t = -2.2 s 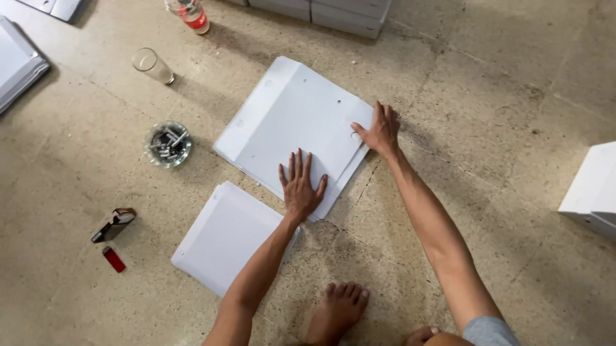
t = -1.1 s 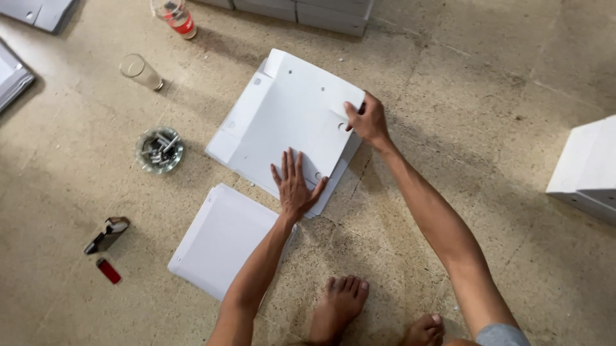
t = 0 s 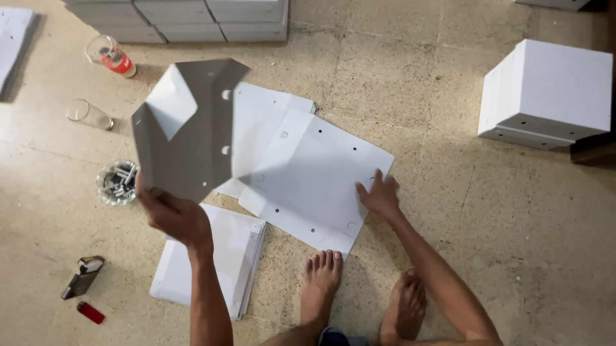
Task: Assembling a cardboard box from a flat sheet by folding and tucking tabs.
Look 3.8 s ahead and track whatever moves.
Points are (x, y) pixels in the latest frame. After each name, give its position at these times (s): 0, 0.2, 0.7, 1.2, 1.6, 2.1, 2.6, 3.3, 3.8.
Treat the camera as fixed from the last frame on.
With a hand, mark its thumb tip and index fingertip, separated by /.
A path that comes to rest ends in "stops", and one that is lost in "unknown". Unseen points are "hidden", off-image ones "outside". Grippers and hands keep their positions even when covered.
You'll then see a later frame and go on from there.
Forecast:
white and grey cardboard box blank: (188, 130) (155, 124) (308, 147) (386, 163) (424, 195) stops
flat white cardboard box blank: (318, 181) (323, 187) (278, 184) (278, 184) (289, 178) (268, 162) (268, 161) (267, 162) (233, 143)
left hand: (151, 188)/(140, 164) (157, 204)/(137, 191) (287, 213)/(291, 202) (331, 193)/(324, 175) (350, 216)/(349, 186) (316, 193)/(313, 161) (294, 176)/(280, 153) (238, 195)/(235, 193) (198, 171)/(188, 170)
right hand: (358, 182)/(379, 171) (360, 194)/(382, 184) (373, 169)/(368, 162) (448, 203)/(452, 189) (475, 249)/(478, 242) (472, 249)/(473, 243) (472, 245)/(478, 239) (475, 251)/(476, 247) (473, 250)/(474, 244)

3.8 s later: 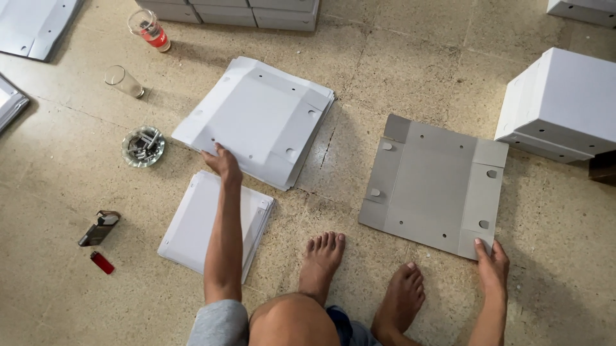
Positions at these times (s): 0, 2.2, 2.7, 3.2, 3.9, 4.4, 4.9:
white and grey cardboard box blank: (433, 185) (441, 187) (402, 178) (371, 184) (394, 190) (388, 195) (387, 205)
left hand: (220, 145)/(210, 144) (276, 302)/(267, 318) (342, 201)/(316, 202) (340, 216)/(331, 211) (418, 162)/(418, 153) (437, 155)/(448, 148) (439, 159)/(437, 156)
right hand: (480, 244)/(481, 240) (482, 241)/(496, 233) (435, 235)/(451, 224) (409, 230)/(430, 232) (453, 192)/(456, 185) (451, 194)/(452, 187) (445, 195)/(446, 188)

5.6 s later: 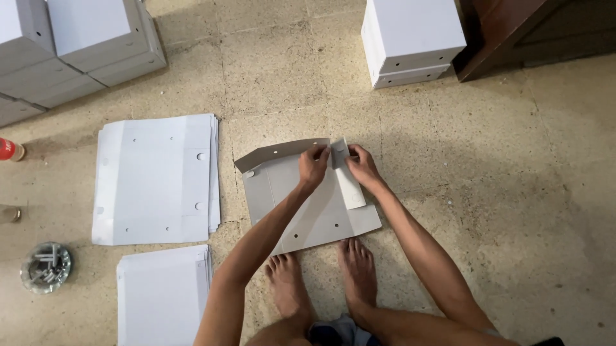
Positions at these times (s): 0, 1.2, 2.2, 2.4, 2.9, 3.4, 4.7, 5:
white and grey cardboard box blank: (308, 199) (305, 199) (303, 191) stops
left hand: (329, 150)/(328, 148) (336, 153)/(334, 151) (326, 343)/outside (317, 339)/(321, 339) (297, 315)/(298, 306) (299, 273)/(296, 253) (345, 226)/(340, 228) (345, 229)/(342, 231)
right hand: (345, 156)/(343, 148) (333, 152)/(335, 157) (374, 161)/(370, 162) (378, 165)/(373, 168) (375, 170)/(372, 171) (374, 171)/(372, 173) (346, 194)/(358, 202) (347, 195)/(354, 204)

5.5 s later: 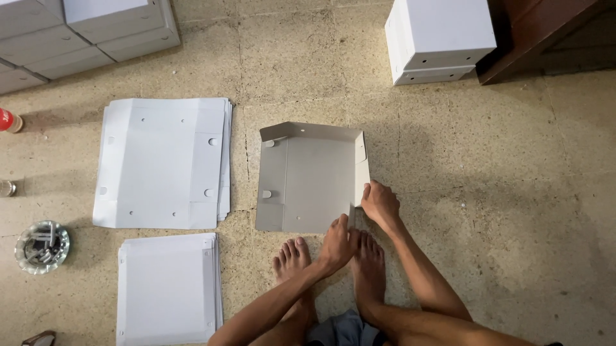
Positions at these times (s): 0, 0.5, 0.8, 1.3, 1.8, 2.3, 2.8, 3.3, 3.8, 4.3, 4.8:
white and grey cardboard box blank: (313, 178) (310, 164) (308, 160) (307, 161) (307, 162) (306, 162) (304, 163) (307, 166) (320, 179) (330, 184) (326, 183)
left hand: (351, 229)/(348, 224) (349, 195)/(346, 192) (351, 193)/(350, 193) (349, 196)/(349, 194) (349, 196)/(349, 196) (350, 196)/(349, 198) (348, 194)/(348, 198) (347, 206)/(346, 207) (310, 241)/(314, 237) (288, 158)/(271, 139) (276, 145)/(278, 150)
right hand: (368, 186)/(369, 197) (359, 194)/(362, 207) (358, 195)/(359, 205) (353, 194)/(357, 207) (353, 195)/(355, 208) (353, 199)/(351, 206) (354, 202)/(348, 205) (364, 201)/(357, 198) (379, 183)/(388, 171) (359, 145)/(366, 132) (351, 145)/(347, 143)

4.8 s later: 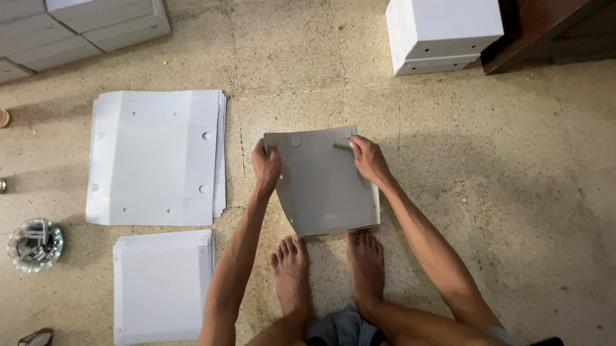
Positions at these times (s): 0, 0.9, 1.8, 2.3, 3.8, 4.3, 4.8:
white and grey cardboard box blank: (325, 183) (328, 186) (330, 185) (332, 185) (331, 175) (313, 176) (306, 173)
left hand: (273, 144)/(276, 149) (281, 144)/(272, 133) (303, 153)/(302, 153) (304, 148)/(298, 154) (324, 122)/(316, 122) (347, 136)/(338, 125) (343, 211)/(339, 201)
right hand: (352, 144)/(347, 142) (350, 148)/(346, 149) (347, 147)/(345, 147) (350, 142)/(351, 150) (372, 142)/(374, 150) (358, 181)/(362, 190) (346, 195)/(347, 206)

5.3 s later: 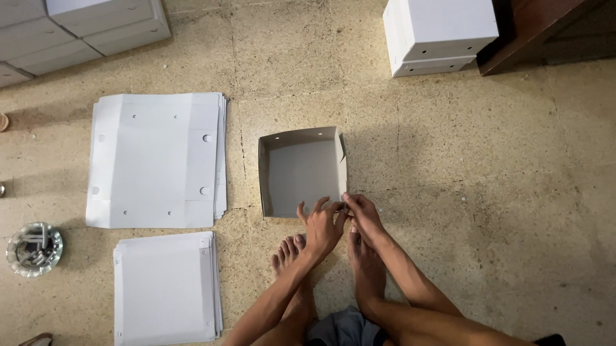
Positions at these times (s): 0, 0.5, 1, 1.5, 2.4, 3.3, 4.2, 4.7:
white and grey cardboard box blank: (302, 172) (303, 173) (296, 171) (295, 172) (293, 172) (291, 173) stops
left hand: (344, 210)/(343, 209) (342, 213)/(339, 208) (333, 209)/(333, 206) (331, 206)/(334, 202) (333, 209)/(334, 205) (334, 209)/(335, 203) (328, 171)/(320, 165) (321, 149)/(321, 146)
right hand: (342, 194)/(344, 204) (342, 197)/(343, 207) (342, 201)/(340, 207) (337, 200)/(336, 204) (335, 200)/(336, 206) (340, 199)/(335, 203) (333, 208)/(340, 219) (331, 188)/(340, 198)

